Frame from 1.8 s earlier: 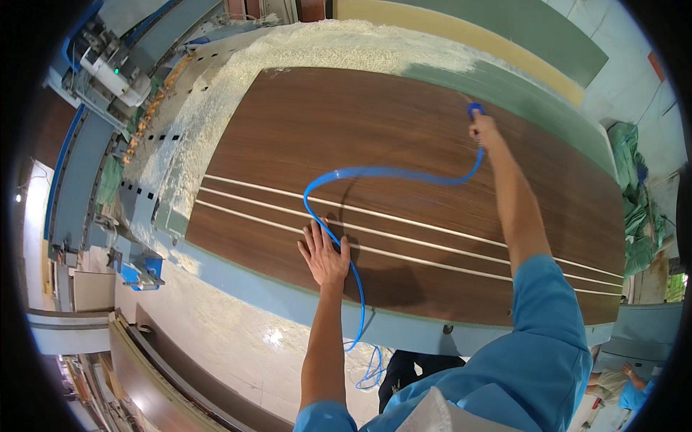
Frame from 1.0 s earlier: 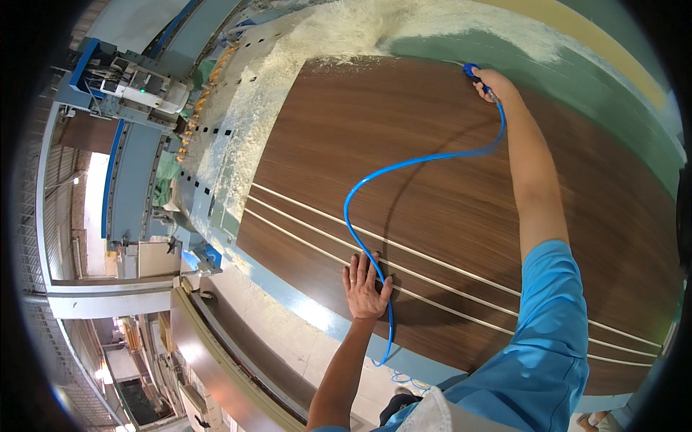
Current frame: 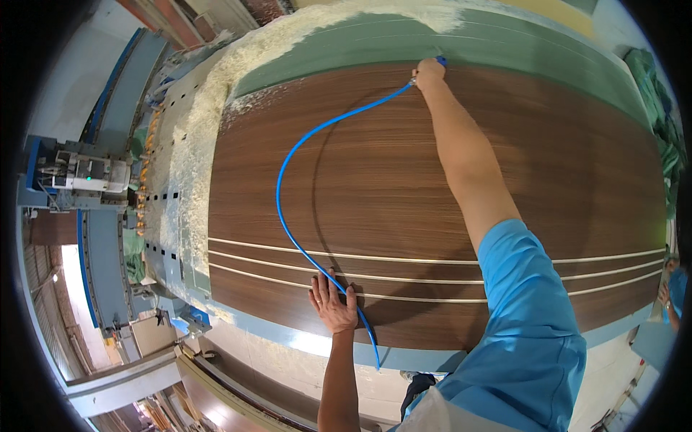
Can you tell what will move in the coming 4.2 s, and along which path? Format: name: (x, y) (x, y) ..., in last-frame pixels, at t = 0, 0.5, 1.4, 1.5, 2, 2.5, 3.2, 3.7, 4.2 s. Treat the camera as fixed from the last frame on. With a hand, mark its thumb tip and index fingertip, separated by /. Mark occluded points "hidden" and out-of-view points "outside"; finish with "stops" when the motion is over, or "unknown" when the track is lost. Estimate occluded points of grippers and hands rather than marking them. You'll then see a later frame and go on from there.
blue air blow gun with hose: (440, 62) (433, 68) (234, 314) (224, 335) (213, 287) (212, 207) (212, 259) (208, 173) (258, 156)
left hand: (352, 287)/(330, 272) (352, 286)/(330, 272) (318, 313)/(303, 299) (301, 310)/(284, 297) (247, 286)/(233, 271) (261, 280)/(249, 268) (257, 277)/(243, 262) (261, 276)/(247, 266) (257, 276)/(244, 268)
right hand: (425, 57)/(419, 60) (431, 62)/(432, 76) (231, 323)/(240, 305) (226, 342)/(223, 326) (217, 289)/(219, 284) (215, 208)/(220, 203) (219, 264)/(211, 252) (209, 180)/(212, 168) (253, 167)/(267, 158)

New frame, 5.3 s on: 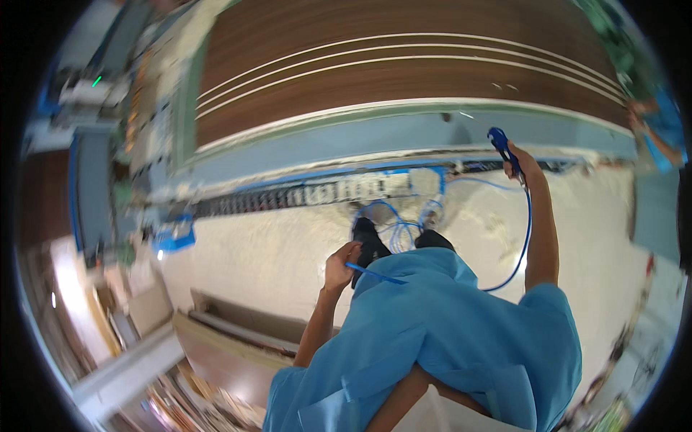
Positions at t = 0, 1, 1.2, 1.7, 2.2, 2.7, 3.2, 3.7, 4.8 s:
blue air blow gun with hose: (500, 141) (361, 155) (441, 153) (562, 215) (582, 285) (637, 215) (629, 173) (630, 160) (634, 165)
left hand: (358, 249)/(359, 245) (307, 284)/(310, 288) (306, 255)/(311, 257) (440, 222)/(435, 220) (523, 255)/(522, 254) (597, 214)/(595, 211) (586, 257)/(581, 257) (613, 249)/(610, 246) (621, 116)/(618, 104)
right hand: (510, 141)/(506, 155) (363, 156)/(362, 168) (443, 155)/(433, 163) (565, 219)/(556, 229) (583, 286)/(575, 290) (640, 217)/(633, 223) (631, 173)/(629, 184) (631, 160)/(629, 172) (638, 166)/(637, 177)

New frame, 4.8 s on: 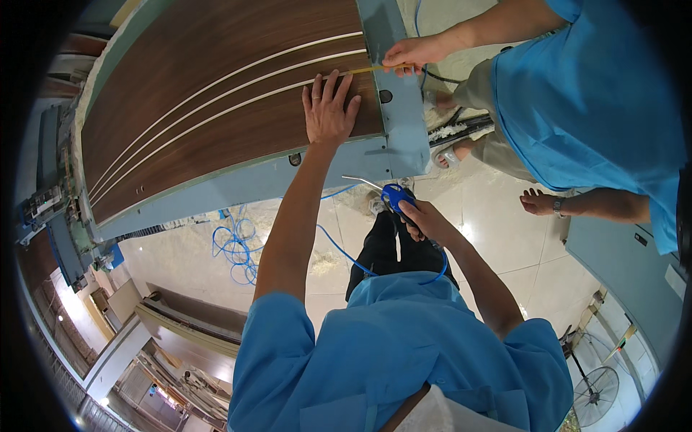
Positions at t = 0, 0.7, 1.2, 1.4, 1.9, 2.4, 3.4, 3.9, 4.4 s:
blue air blow gun with hose: (397, 199) (398, 193) (403, 193) (416, 183) (414, 178) (409, 142) (311, 187) (295, 155) (304, 153)
left hand: (358, 98)/(349, 75) (359, 95)/(346, 73) (360, 94)/(350, 71) (359, 93)/(350, 70) (348, 88)/(336, 67) (248, 121)/(226, 117) (211, 144)/(197, 134) (193, 153)/(179, 148) (191, 146)/(176, 143)
right hand: (402, 202)/(408, 222) (404, 197)/(410, 216) (412, 194)/(415, 215) (423, 189)/(421, 208) (422, 183)/(423, 204) (416, 148)/(413, 170) (316, 192)/(331, 209) (302, 162)/(303, 183) (307, 159)/(314, 183)

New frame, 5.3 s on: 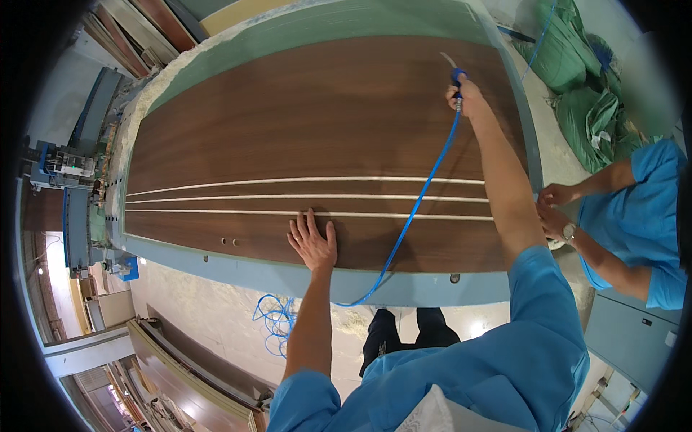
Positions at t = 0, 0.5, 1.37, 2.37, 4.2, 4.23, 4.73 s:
blue air blow gun with hose: (457, 78) (434, 35) (360, 153) (198, 100) (269, 264) (289, 272) (391, 349)
left hand: (329, 223)/(308, 210) (335, 225)/(314, 211) (274, 240)/(258, 227) (176, 205)/(168, 200) (178, 210)/(172, 202) (182, 214)/(175, 205) (303, 353)/(311, 344)
right hand: (461, 73)/(453, 84) (422, 42)/(437, 43) (315, 187)/(330, 197) (178, 114)/(180, 119) (225, 276)/(231, 288) (244, 289)/(249, 300) (370, 392)/(358, 388)

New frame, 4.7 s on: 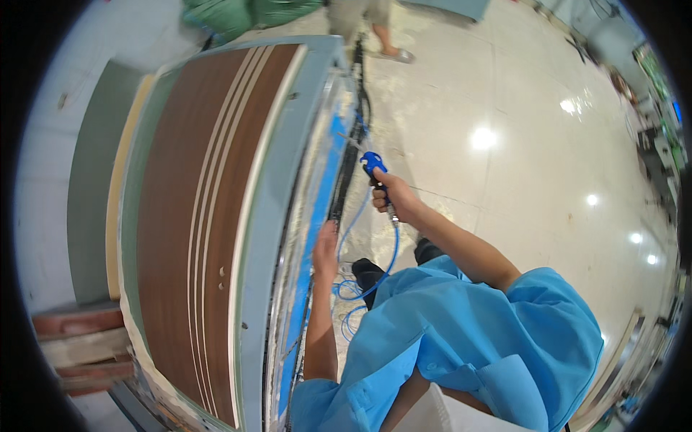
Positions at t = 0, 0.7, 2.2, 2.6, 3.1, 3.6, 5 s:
blue air blow gun with hose: (373, 165) (411, 166) hidden (487, 129) stops
left hand: (330, 241)/(329, 234) (455, 169)/(451, 172) (541, 53)/(541, 56) outside outside outside (577, 56)/(576, 59)
right hand: (378, 168)/(374, 183) (517, 154)/(510, 161) outside outside outside outside (538, 8)/(537, 11)

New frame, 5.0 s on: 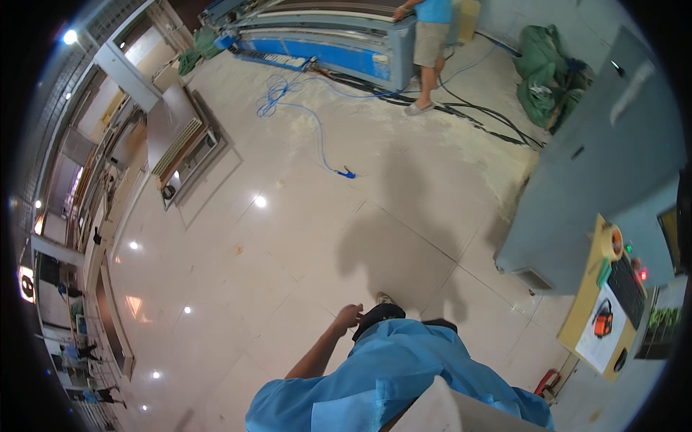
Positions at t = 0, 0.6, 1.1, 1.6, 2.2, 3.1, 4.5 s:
brown wooden door panel with three pale grooves: (319, 5) (319, 5) (319, 5) (319, 5) (319, 5) (299, 9) (266, 19)
right hand: (498, 344)/(495, 346) (372, 146)/(373, 149) (275, 110)/(276, 112) (289, 106)/(289, 108) (239, 49)/(239, 52) (253, 33)/(253, 36) (244, 19)/(245, 20)

